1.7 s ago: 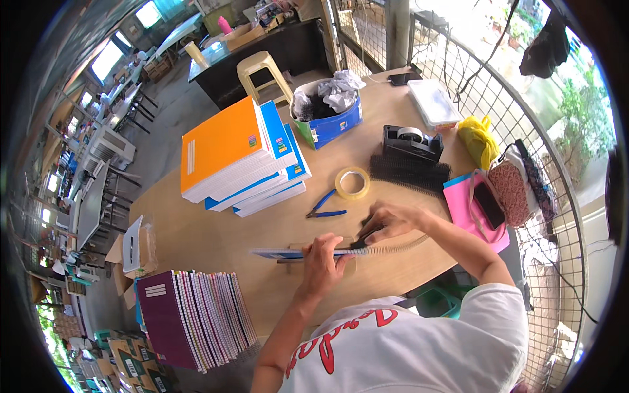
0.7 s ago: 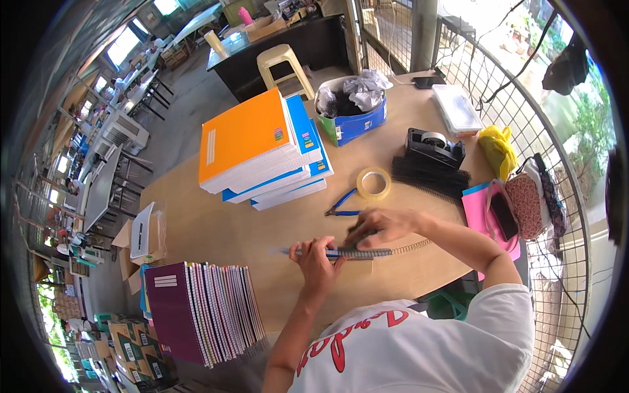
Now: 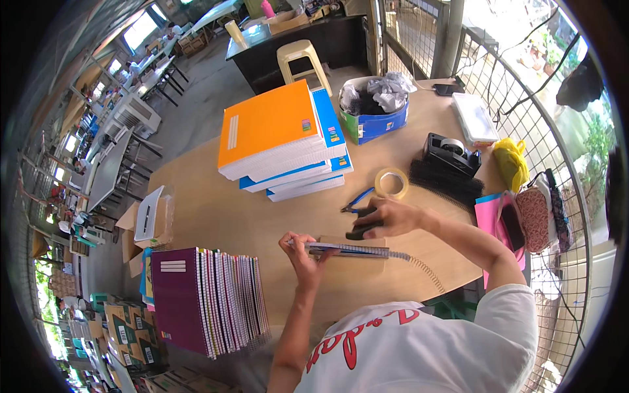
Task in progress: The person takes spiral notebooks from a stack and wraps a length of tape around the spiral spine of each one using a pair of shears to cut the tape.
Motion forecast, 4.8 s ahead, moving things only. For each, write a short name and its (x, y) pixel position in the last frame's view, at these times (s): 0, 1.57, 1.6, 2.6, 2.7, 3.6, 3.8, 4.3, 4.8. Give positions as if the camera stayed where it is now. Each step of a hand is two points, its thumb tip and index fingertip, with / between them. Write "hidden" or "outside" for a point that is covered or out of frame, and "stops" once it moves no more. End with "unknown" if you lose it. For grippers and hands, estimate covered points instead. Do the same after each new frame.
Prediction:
blue notebook: (344, 252) (352, 252) (351, 253) (352, 251) (354, 250) (363, 246) (355, 255) (166, 286) (189, 295)
blue-handled cutters: (356, 204) (356, 204) (356, 204) (310, 221) (303, 231) (334, 191) (403, 180) (451, 187) (415, 229)
dark rubber pad: (363, 229) (319, 238) (317, 238) (328, 226) stops
black spiral coil: (383, 253) (361, 249) (360, 254) (362, 251) (363, 251) (363, 240) (364, 255) hidden hidden
left hand: (340, 250)/(300, 229) (303, 244)/(284, 236) (302, 244)/(284, 236) (308, 246)/(303, 240) (310, 245)/(304, 239) (315, 244)/(308, 239) (343, 249)/(339, 240) (108, 286)/(110, 277) (154, 298)/(150, 290)
right hand: (369, 236)/(356, 232) (325, 246)/(316, 238) (323, 246)/(312, 240) (323, 228)/(320, 209) (318, 229)/(313, 217) (339, 202)/(337, 185) (398, 189)/(400, 180) (445, 181)/(443, 181) (411, 237)/(416, 218)

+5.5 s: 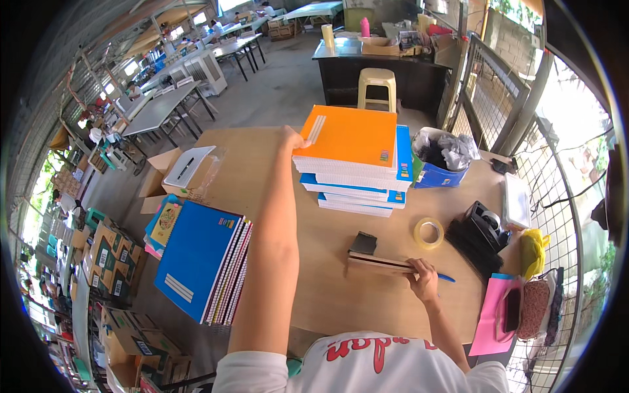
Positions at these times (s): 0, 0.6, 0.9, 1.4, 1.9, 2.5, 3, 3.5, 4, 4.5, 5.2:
orange notebook: (347, 137) (347, 137) (347, 137) (347, 137) (347, 137) (347, 137) (347, 137) (347, 137) (347, 129) (348, 131) (382, 172)
left hand: (309, 143)/(293, 140) (382, 171)/(402, 155) (381, 168)/(398, 160) (380, 168)/(396, 159) (378, 164)/(394, 157) (379, 163)/(398, 160) (378, 167)/(390, 159) (378, 162)/(386, 155) (380, 159)/(383, 145) (383, 147)/(389, 121) (327, 198)/(318, 175)
right hand: (406, 276)/(409, 264) (405, 275)/(409, 259) (405, 274)/(409, 259) (416, 267)/(422, 243) (416, 271)/(422, 246) (416, 274)/(423, 250) (414, 276)/(419, 252) (417, 279)/(424, 253) (405, 238)/(411, 209) (410, 186)/(415, 169) (443, 183)/(438, 168)

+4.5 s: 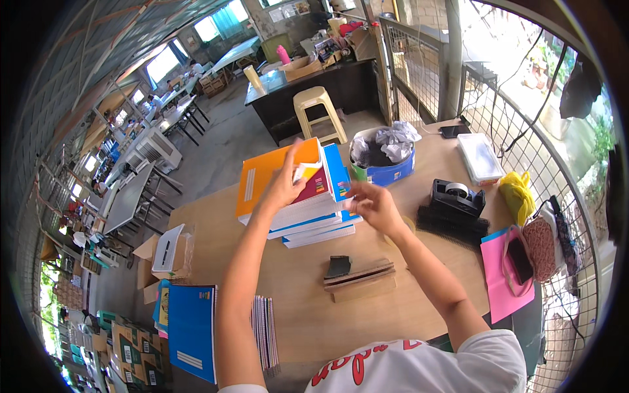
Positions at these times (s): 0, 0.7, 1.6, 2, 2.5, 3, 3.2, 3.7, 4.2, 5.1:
orange notebook: (275, 175) (317, 202) (357, 266) (344, 282) (341, 285) (336, 286) (338, 287) (339, 287) stops
dark rubber pad: (338, 265) (338, 265) (338, 265) (338, 265) (338, 265) (338, 265) (338, 265) (338, 265) (338, 265) (409, 283)
black spiral coil: hidden hidden hidden hidden hidden (415, 264) (417, 268) (409, 275) (410, 280) (417, 298)
left hand: (308, 178)/(303, 151) (275, 246)/(262, 228) (329, 293)/(322, 277) (375, 294)/(372, 273) (392, 274)/(388, 262) (388, 282)/(387, 276) (387, 282)/(387, 280) (388, 280)/(386, 278) (398, 295)/(394, 289) (386, 298)/(381, 294)
right hand: (341, 208)/(343, 187) (363, 195)/(354, 182) (382, 277)/(379, 264) (378, 294)/(377, 281) (439, 222)/(438, 217) (412, 267)/(404, 262) (405, 274)/(399, 270) (401, 282)/(396, 274) (395, 273)/(394, 261) (413, 287)/(403, 282)

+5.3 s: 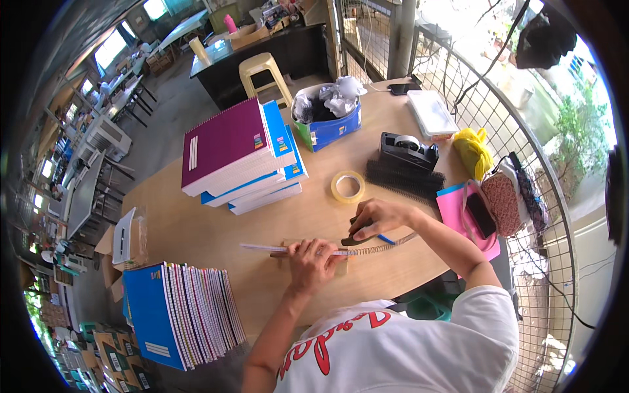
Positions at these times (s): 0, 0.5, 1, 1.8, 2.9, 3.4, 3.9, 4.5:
orange notebook: (293, 250) (291, 250) (304, 253) (318, 255) (320, 251) stops
blue-handled cutters: (384, 238) (384, 238) (384, 238) (384, 238) (384, 238) (384, 238) (374, 229) (264, 226)
dark rubber pad: (357, 235) (351, 245) (340, 229) (326, 234) (298, 230) (284, 234) (315, 223) (315, 223)
black spiral coil: (378, 249) (370, 253) (351, 249) (347, 259) (342, 249) (333, 245) (329, 244) (336, 244)
left hand: (343, 255)/(334, 251) (343, 256)/(324, 233) (332, 255)/(308, 237) (301, 248)/(277, 240) (305, 246)/(274, 235) (275, 241)/(266, 238) (268, 240)/(267, 236) (275, 239)/(274, 235)
right hand: (358, 239)/(354, 232) (348, 242)/(342, 239) (336, 241)/(332, 237) (326, 247)/(323, 240) (299, 233)/(296, 228) (284, 230)/(282, 230) (370, 230)/(373, 210) (278, 224)/(262, 222)

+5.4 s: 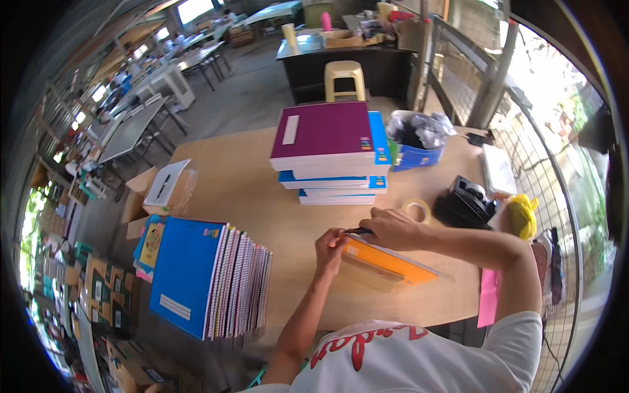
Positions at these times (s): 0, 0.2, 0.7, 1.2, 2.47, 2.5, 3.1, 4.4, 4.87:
orange notebook: (389, 261) (395, 262) (223, 238) (189, 272) stops
purple notebook: (322, 130) (322, 130) (322, 130) (322, 130) (322, 130) (322, 130) (323, 125) (335, 220) (329, 223)
blue-handled cutters: (360, 232) (387, 225) (312, 173) (208, 222) (431, 226) (432, 226) (444, 214) (409, 232) (401, 249)
black spiral coil: (401, 257) (407, 255) (311, 263) (217, 287) (214, 279) stops
left hand: (351, 236)/(348, 233) (359, 239)/(355, 233) (167, 272)/(157, 255) (158, 277)/(156, 268) (359, 161)/(364, 140) (357, 160)/(363, 141) (359, 155)/(364, 142) (312, 223)/(308, 205) (306, 223)/(302, 209)
right hand: (373, 248)/(374, 237) (386, 242)/(387, 216) (323, 157)/(321, 132) (224, 228)/(226, 218) (394, 235)/(399, 223) (394, 237)/(398, 225) (398, 229)/(402, 215) (379, 236)/(387, 233) (368, 247)/(373, 238)

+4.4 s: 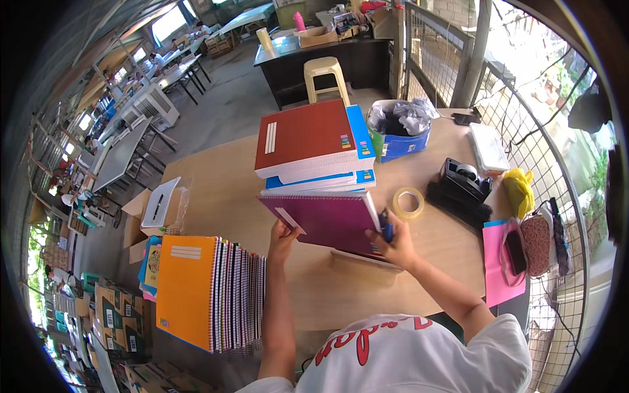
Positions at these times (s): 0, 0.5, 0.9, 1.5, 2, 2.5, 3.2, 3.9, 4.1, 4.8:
purple notebook: (322, 222) (317, 226) (309, 228) (360, 255) (368, 253) (371, 248) (366, 253) (364, 256) (367, 253) (369, 251)
blue-handled cutters: (386, 229) (377, 244) (368, 248) (411, 258) (445, 260) stops
dark rubber pad: (382, 225) (382, 225) (382, 225) (382, 225) (382, 225) (382, 225) (382, 225) (382, 225) (380, 224) (420, 240)
black spiral coil: hidden hidden hidden hidden hidden hidden (439, 239) (451, 246) (431, 262) (428, 260)
left hand: (302, 227)/(295, 210) (297, 227)/(291, 215) (291, 229)/(285, 216) (330, 273)/(310, 253) (414, 255)/(409, 243) (417, 247)/(411, 237) (405, 251)/(407, 246) (404, 261)/(406, 256) (419, 267)/(418, 260) (406, 260)/(398, 256)
right hand: (368, 232)/(376, 228) (359, 244)/(362, 234) (352, 247)/(354, 237) (391, 265)/(399, 247) (426, 245)/(434, 230) (454, 203)/(448, 194) (423, 252)/(421, 246) (413, 257)/(412, 246) (379, 231)/(389, 215) (422, 252)/(414, 240)

